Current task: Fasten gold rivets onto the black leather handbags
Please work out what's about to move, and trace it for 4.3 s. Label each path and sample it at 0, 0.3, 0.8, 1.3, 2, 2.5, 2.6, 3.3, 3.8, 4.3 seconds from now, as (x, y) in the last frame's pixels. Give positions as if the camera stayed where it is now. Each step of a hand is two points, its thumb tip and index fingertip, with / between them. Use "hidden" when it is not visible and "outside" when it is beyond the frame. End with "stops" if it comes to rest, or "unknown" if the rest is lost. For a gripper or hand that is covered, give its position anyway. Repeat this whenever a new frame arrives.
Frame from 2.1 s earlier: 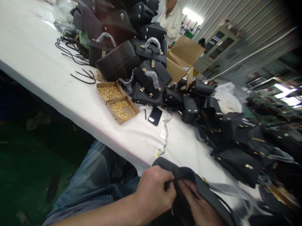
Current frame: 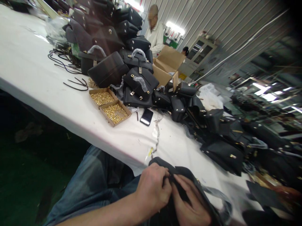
black leather handbag: (182, 198) (182, 196) (186, 200) (202, 206) (198, 192) (196, 190) stops
left hand: (166, 181)/(171, 178) (166, 181)/(170, 180) (167, 177)/(169, 176) (168, 165)/(170, 167) (170, 159)/(173, 160) (170, 160)/(172, 157) (171, 160)/(172, 157) (172, 159)/(175, 158) stops
right hand: (174, 183)/(174, 178) (175, 182)/(175, 176) (176, 180)/(178, 172) (179, 170)/(175, 163) (179, 162)/(175, 155) stops

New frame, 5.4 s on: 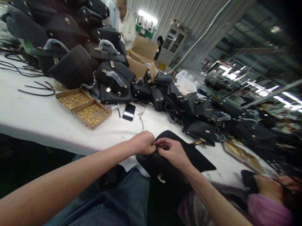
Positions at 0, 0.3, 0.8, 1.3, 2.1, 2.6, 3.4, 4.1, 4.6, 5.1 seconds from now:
black leather handbag: (174, 166) (174, 168) (173, 167) (173, 166) (173, 165) (171, 164) stops

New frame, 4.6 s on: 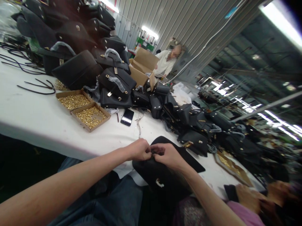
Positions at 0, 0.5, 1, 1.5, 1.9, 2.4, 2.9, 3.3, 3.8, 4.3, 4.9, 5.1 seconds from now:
black leather handbag: (167, 169) (167, 170) (167, 170) (167, 170) (167, 171) (167, 173) (172, 176) (172, 176) (170, 175) stops
left hand: (149, 155)/(146, 157) (150, 155)/(147, 157) (148, 155)/(148, 156) (148, 155)/(147, 158) (149, 154)/(147, 157) (152, 158)/(148, 161) (153, 160)/(150, 161) (152, 159)/(151, 157) (151, 156)/(148, 159) stops
right hand: (156, 156)/(148, 149) (154, 156)/(148, 149) (155, 156)/(149, 148) (155, 157)/(148, 149) (155, 157)/(150, 149) (154, 156)/(149, 149) (157, 158)/(151, 145) (159, 161)/(151, 147) (159, 160)/(152, 149) (156, 157)/(154, 149) (155, 157)/(152, 147) (155, 158)/(151, 148)

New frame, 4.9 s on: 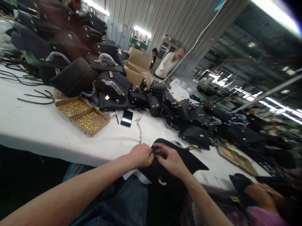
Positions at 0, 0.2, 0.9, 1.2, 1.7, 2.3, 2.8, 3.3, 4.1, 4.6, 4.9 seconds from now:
right hand: (156, 155)/(153, 146) (156, 156)/(152, 147) (158, 161)/(159, 149) (159, 159)/(159, 151) (158, 158)/(154, 153) stops

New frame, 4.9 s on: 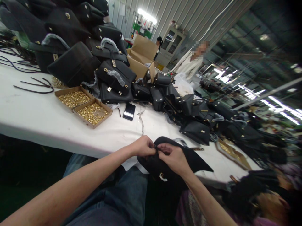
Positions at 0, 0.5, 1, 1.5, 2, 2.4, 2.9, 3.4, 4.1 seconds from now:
right hand: (159, 152)/(157, 148) (160, 154)/(158, 149) (159, 154)/(157, 149) (159, 153)/(157, 147) (159, 152)/(158, 147) (160, 151)/(159, 147) (160, 152)/(159, 147) (160, 152)/(159, 147) (161, 152)/(164, 149)

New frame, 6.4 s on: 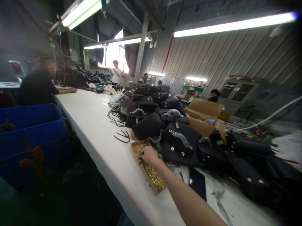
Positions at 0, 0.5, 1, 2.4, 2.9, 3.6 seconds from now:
small gold rivet: hidden (146, 157) hidden outside outside hidden
right hand: (141, 158)/(142, 157) (147, 158)/(144, 157) outside outside outside outside

